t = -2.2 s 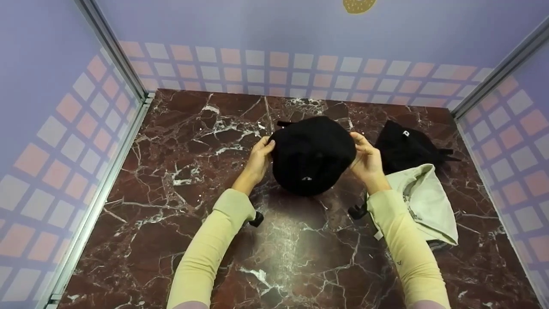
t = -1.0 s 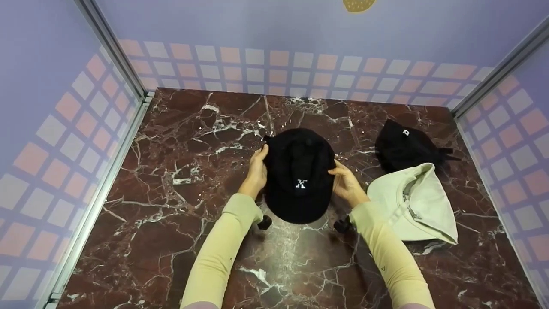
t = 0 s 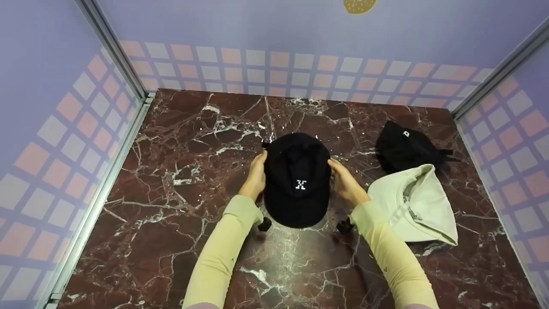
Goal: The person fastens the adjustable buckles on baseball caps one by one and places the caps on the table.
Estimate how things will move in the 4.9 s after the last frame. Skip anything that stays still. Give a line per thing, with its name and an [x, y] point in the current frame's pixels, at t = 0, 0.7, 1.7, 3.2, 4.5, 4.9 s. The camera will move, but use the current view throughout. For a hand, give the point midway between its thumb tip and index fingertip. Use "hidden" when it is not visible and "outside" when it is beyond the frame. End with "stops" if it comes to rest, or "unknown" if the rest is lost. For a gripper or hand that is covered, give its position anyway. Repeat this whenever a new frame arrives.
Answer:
black baseball cap with white X logo: [297, 179] [296, 181] [296, 182] [297, 200] [301, 205] [299, 205]
right hand: [323, 157] [314, 140] [299, 144] [306, 162] [305, 159] [320, 159]

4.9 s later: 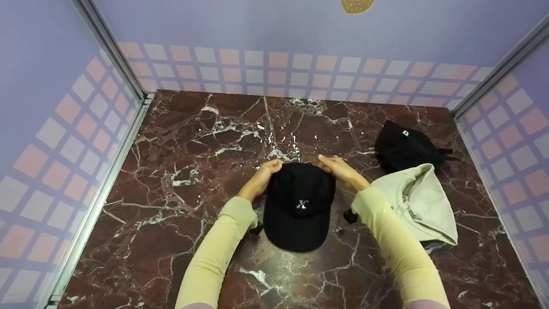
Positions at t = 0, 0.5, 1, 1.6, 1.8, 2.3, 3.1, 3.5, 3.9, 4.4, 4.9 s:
black baseball cap with white X logo: [298, 205] [297, 205] [295, 205] [292, 208] [291, 207] [291, 203] [291, 203] [286, 193] [284, 183] [279, 176] [273, 168]
left hand: [281, 163] [278, 161] [274, 164] [272, 159] [272, 159] [267, 154] [265, 167] [260, 165] [259, 160] [254, 153] [247, 146]
right hand: [319, 159] [324, 164] [320, 161] [320, 159] [323, 156] [320, 152] [321, 164] [316, 163] [308, 158] [300, 154] [291, 155]

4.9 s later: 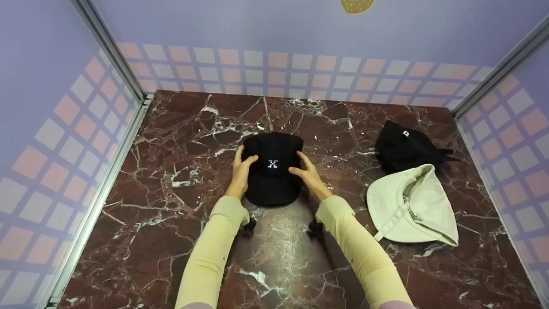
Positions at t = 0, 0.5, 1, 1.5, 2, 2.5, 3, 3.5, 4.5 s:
white baseball cap with dark lettering: [413, 205] [413, 205] [413, 205] [413, 205] [411, 206] [409, 205] [403, 200] [377, 187] [341, 178]
right hand: [291, 156] [285, 155] [303, 148] [368, 138] [412, 153] [415, 167] [412, 162] [398, 160] [369, 163]

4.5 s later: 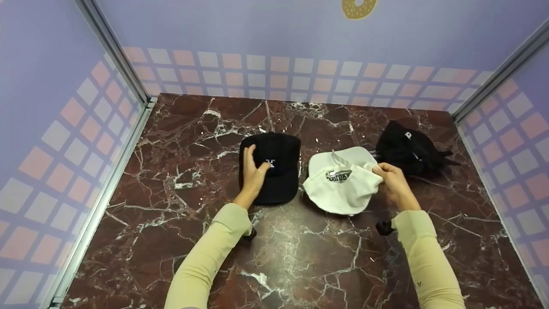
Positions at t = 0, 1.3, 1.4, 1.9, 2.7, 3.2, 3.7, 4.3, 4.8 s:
white baseball cap with dark lettering: [342, 180] [321, 178] [321, 178] [324, 180] [324, 179] [322, 180] stops
left hand: [260, 152] [290, 172] [289, 173] [290, 172] [287, 168] [286, 169] [285, 169] [290, 169] [281, 168]
right hand: [370, 166] [347, 168] [347, 169] [352, 176] [352, 165] [343, 175] [340, 171] [344, 167] [350, 166]

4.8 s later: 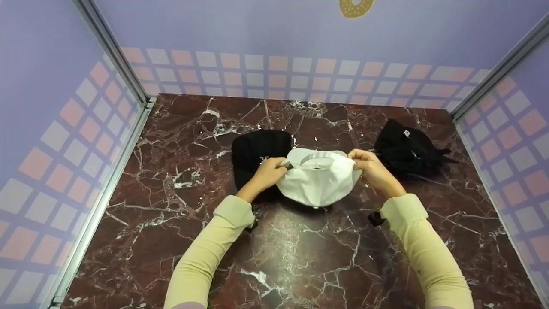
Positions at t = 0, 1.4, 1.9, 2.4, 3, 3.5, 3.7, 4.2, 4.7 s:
white baseball cap with dark lettering: [318, 177] [319, 180] [316, 182] [316, 182] [318, 187] stops
left hand: [280, 167] [284, 170] [288, 170] [290, 169] stops
right hand: [349, 164] [320, 161] [322, 188] [329, 196] [323, 200] [319, 199] [318, 199] [306, 193] [314, 183]

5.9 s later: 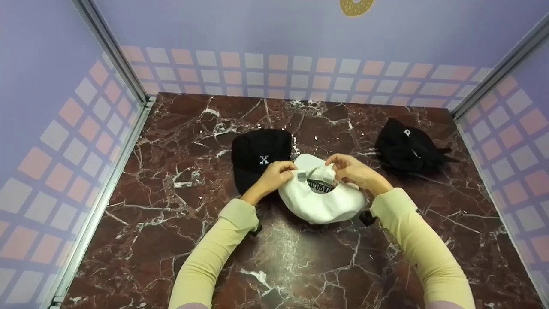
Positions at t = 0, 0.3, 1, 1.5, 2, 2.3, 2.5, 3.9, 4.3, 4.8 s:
white baseball cap with dark lettering: [321, 190] [323, 189] [327, 180] stops
right hand: [328, 169] [332, 159] [341, 148] [332, 141] [328, 142] [327, 148] [324, 154] [316, 173] [313, 174] [311, 175]

